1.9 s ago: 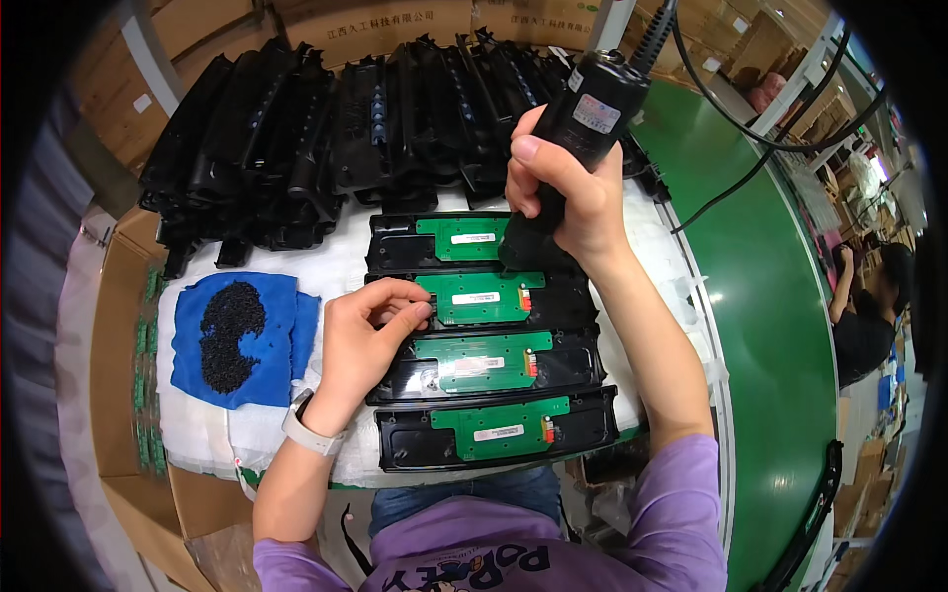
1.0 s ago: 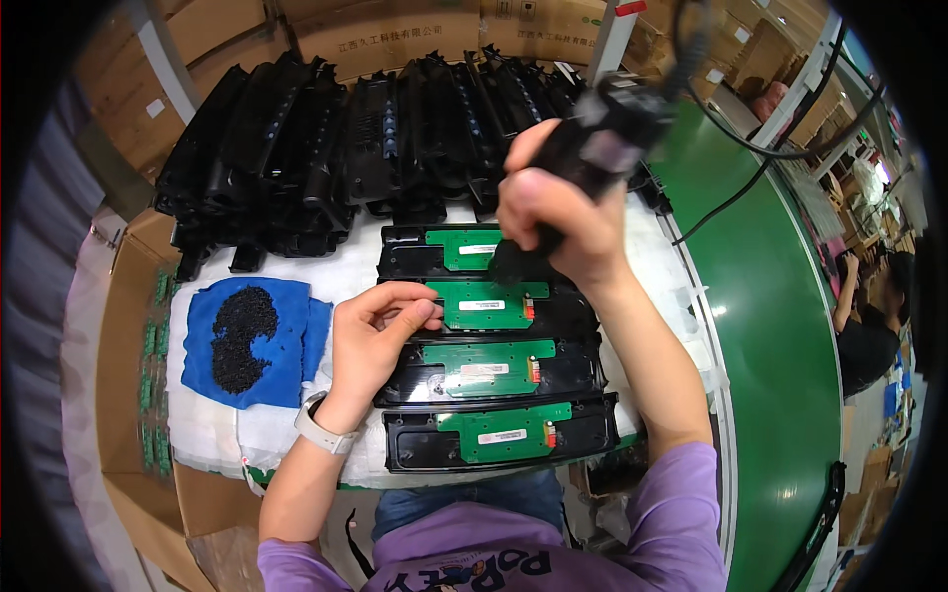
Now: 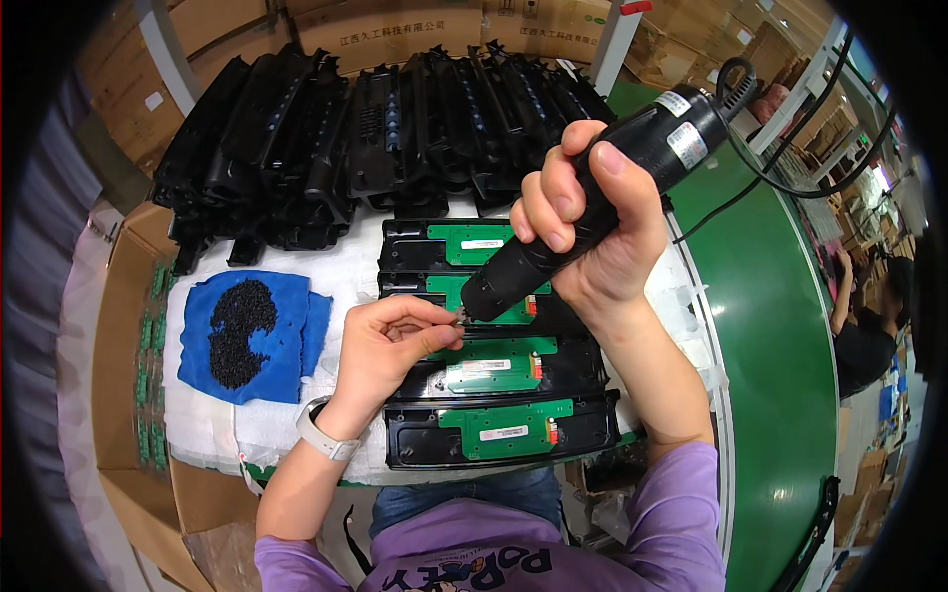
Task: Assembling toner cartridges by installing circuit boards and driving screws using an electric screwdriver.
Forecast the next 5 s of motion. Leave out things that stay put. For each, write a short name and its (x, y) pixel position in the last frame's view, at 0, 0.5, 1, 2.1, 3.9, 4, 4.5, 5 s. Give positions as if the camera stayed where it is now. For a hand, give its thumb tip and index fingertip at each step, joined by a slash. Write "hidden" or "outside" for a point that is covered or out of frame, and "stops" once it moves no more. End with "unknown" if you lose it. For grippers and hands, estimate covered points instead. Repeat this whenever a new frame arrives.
black electric screwdriver: (595, 197) (597, 202) (580, 197) (584, 126) (644, 189) (657, 199) (630, 183) (612, 191)
left hand: (450, 332)/(452, 318) (444, 331)/(445, 319) (430, 309)/(438, 300) (413, 290)/(427, 294) (396, 315)/(382, 283) (324, 300)/(303, 276) (235, 329)/(230, 329) (310, 310)/(306, 313)
right hand: (614, 144)/(570, 138) (623, 140)/(579, 138) (597, 124)/(575, 137) (545, 115)/(556, 129) (610, 173)/(590, 163) (606, 195)/(600, 180) (584, 181)/(585, 177) (554, 203)/(569, 198)

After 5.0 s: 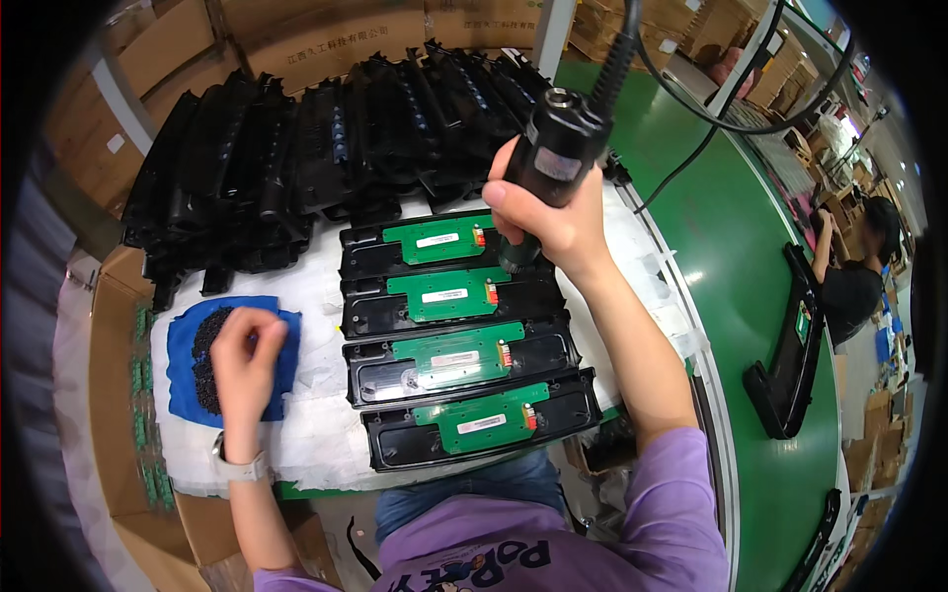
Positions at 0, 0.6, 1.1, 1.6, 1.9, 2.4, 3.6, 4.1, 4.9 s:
black electric screwdriver: (547, 170) (571, 230) (544, 212) (536, 169) (500, 168) (564, 205) (546, 192) (542, 204) (571, 254)
left hand: (279, 328)/(275, 331) (424, 355)/(424, 348) (406, 340)/(404, 337) (384, 325)/(378, 322) (388, 330)/(380, 328) (400, 333)/(397, 331) (216, 368)/(206, 368) (259, 346)/(255, 345) (399, 337)/(409, 330)
right hand: (489, 192)/(505, 184) (624, 200)/(557, 174) (553, 161)/(519, 156) (480, 167)/(484, 159) (446, 181)/(462, 185) (580, 153)/(552, 147) (485, 206)/(494, 195) (476, 226)/(482, 203) (631, 214)/(588, 177)

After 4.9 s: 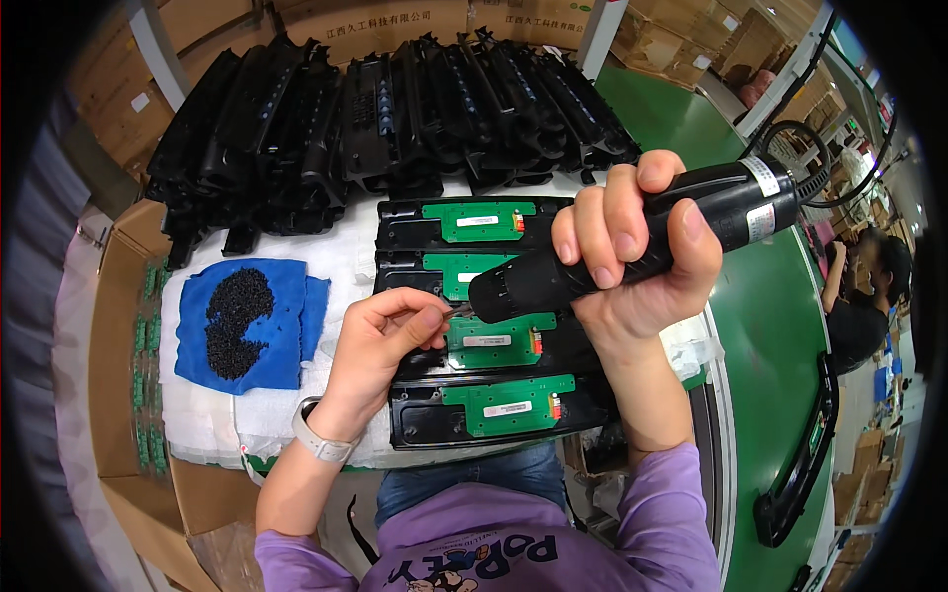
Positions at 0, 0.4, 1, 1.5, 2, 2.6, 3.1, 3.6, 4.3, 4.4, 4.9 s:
black electric screwdriver: (637, 237) (629, 241) (609, 182) (562, 176) (543, 186) (610, 219) (558, 163) (518, 140) (496, 145) (536, 132) (608, 134)
left hand: (436, 311)/(445, 305) (437, 318)/(444, 307) (436, 322)/(435, 318) (426, 311)/(418, 309) (425, 306)/(416, 309) (449, 329)/(441, 320) (417, 323)/(397, 286) (232, 329)/(222, 326) (299, 289)/(303, 289) (345, 282)/(354, 288) (430, 284)/(442, 282)
right hand: (693, 207)/(659, 168) (682, 215)/(651, 173) (567, 170)/(555, 150) (498, 185)/(505, 174) (480, 206)/(491, 190) (640, 183)/(608, 158) (539, 122)/(514, 123) (465, 143)/(472, 147) (444, 168)/(455, 161) (476, 146)/(473, 129) (609, 106)/(566, 75)

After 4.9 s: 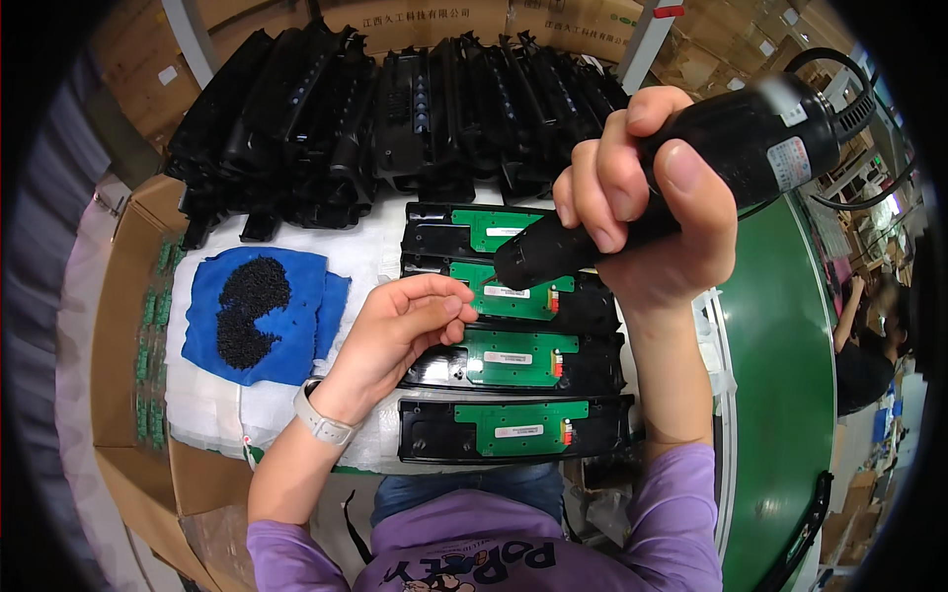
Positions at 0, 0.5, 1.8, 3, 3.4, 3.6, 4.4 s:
black electric screwdriver: (670, 178) (643, 195) (564, 188) (640, 206) (631, 211) (630, 213) (636, 254)
left hand: (456, 297)/(468, 295) (452, 302)/(463, 299) (435, 299)/(449, 293) (425, 289)/(435, 300) (425, 291)/(433, 298) (424, 293)/(434, 298) (418, 284)/(437, 305)
right hand: (676, 149)/(632, 107) (667, 180)/(602, 128) (490, 210)/(493, 185) (685, 167)/(647, 127) (672, 175)/(633, 132) (667, 175)/(629, 133) (672, 264)/(608, 175)

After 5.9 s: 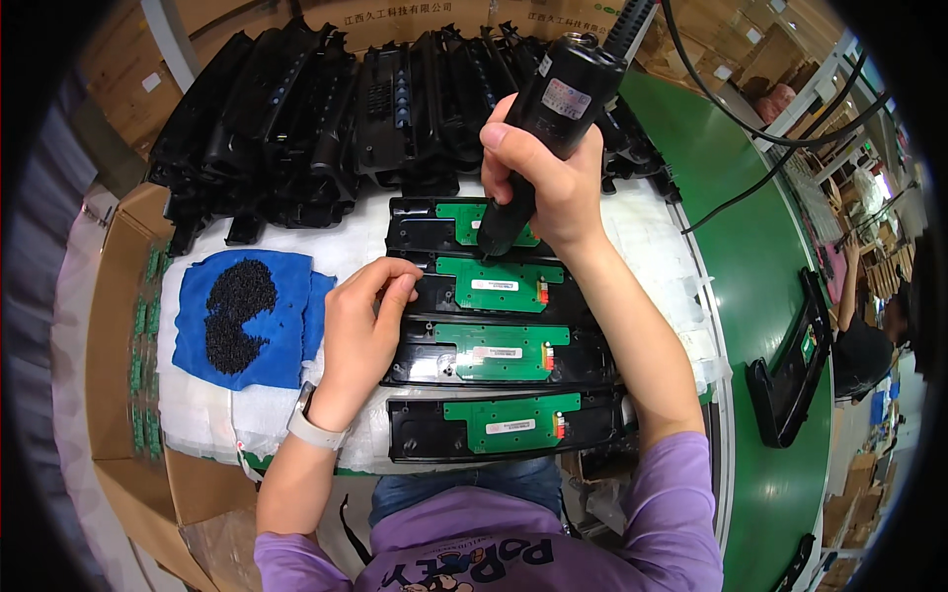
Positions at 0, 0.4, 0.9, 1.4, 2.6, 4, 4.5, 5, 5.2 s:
black electric screwdriver: (544, 141) (524, 136) (600, 157) (591, 169) (474, 134) (641, 202) (601, 172) (554, 183) (553, 184)
left hand: (409, 278)/(413, 274) (414, 282)/(417, 275) (423, 290)/(424, 276) (432, 312)/(433, 293) (222, 304)/(218, 308) (432, 310)/(433, 300) (440, 335)/(441, 314) (435, 326)/(443, 323) (438, 327)/(443, 323)
right hand: (493, 131)/(501, 151) (469, 142)/(483, 160) (596, 114)/(549, 101) (609, 116)/(556, 102) (409, 155)/(422, 158) (660, 185)/(616, 127) (584, 143)/(534, 137) (483, 218)/(480, 198) (481, 222)/(481, 201)

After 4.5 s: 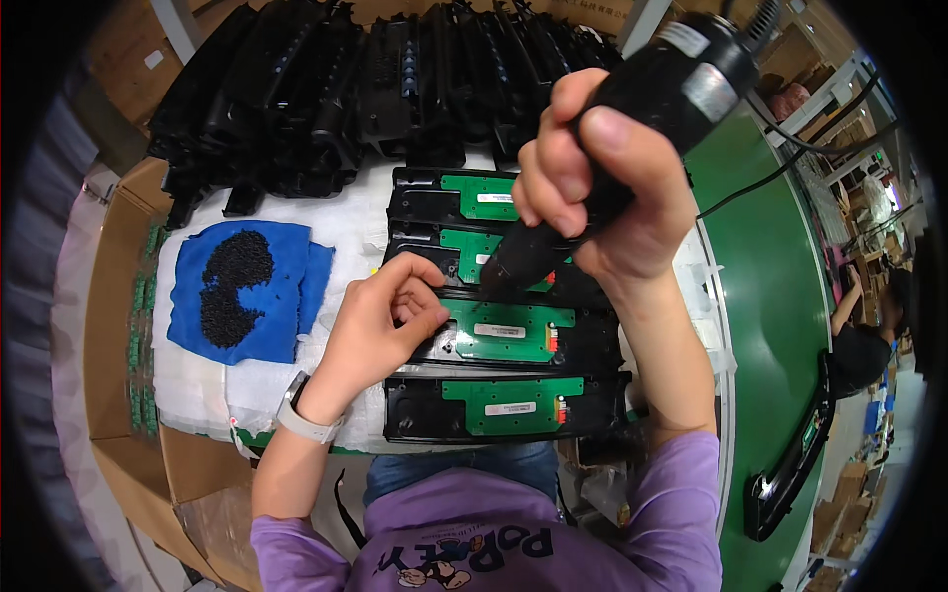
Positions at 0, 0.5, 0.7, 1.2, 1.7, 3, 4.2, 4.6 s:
black electric screwdriver: (625, 148) (572, 157) (571, 157) (546, 167) (642, 175) (567, 171) (565, 185) (694, 206)
left hand: (443, 313)/(445, 291) (438, 304)/(446, 300) (441, 305)/(446, 300) (437, 298)/(447, 294) (431, 305)/(434, 291) (232, 280)/(219, 270) (332, 255)/(336, 255) (438, 261)/(455, 263)
right hand: (608, 115)/(553, 105) (494, 190)/(490, 169) (491, 195)/(492, 172) (459, 216)/(479, 201) (679, 147)/(602, 111) (477, 232)/(475, 192) (468, 243)/(483, 201) (769, 206)/(729, 139)

